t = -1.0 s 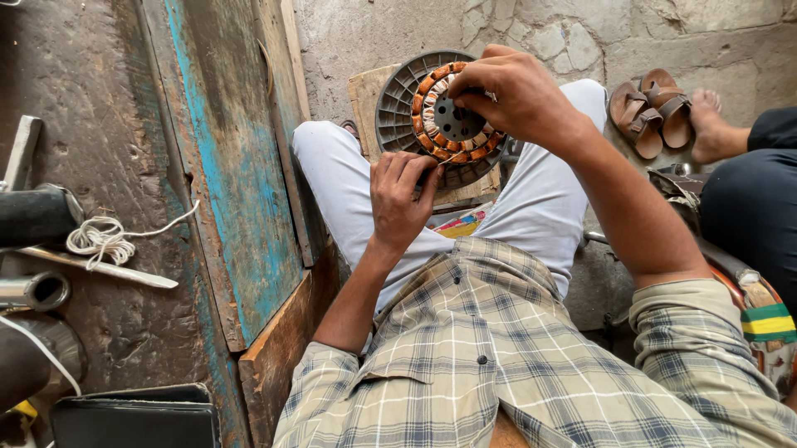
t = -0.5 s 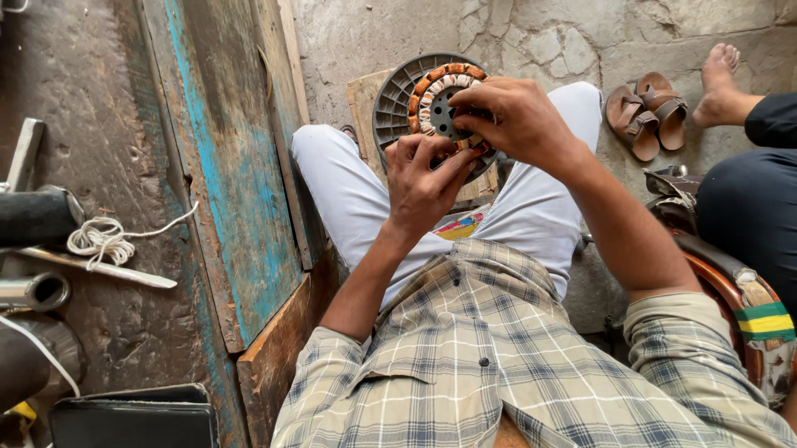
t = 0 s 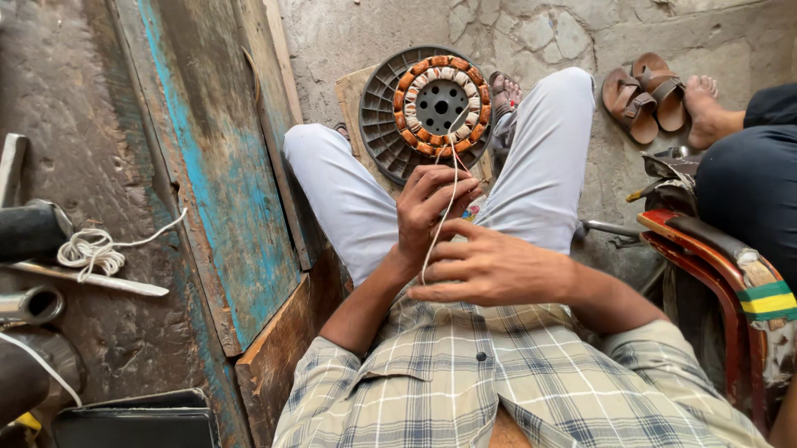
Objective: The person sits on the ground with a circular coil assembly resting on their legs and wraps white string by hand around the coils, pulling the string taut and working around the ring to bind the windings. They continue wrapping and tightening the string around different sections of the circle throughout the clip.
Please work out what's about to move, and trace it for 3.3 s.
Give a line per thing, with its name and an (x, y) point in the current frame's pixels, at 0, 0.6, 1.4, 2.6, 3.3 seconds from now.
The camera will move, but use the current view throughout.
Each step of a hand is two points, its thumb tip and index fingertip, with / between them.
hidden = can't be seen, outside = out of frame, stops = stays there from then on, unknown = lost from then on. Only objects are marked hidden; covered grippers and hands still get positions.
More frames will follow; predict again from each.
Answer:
white binding string: (450, 199) (428, 162) (447, 150) (440, 106) (440, 108)
left hand: (477, 196)/(472, 179) (436, 208)/(454, 192) (430, 169)/(440, 154) (446, 167)/(443, 146) (446, 164)/(452, 147)
right hand: (447, 280)/(418, 271) (538, 201)/(526, 194) (498, 162)/(510, 147) (452, 124)/(453, 113) (448, 124)/(449, 116)

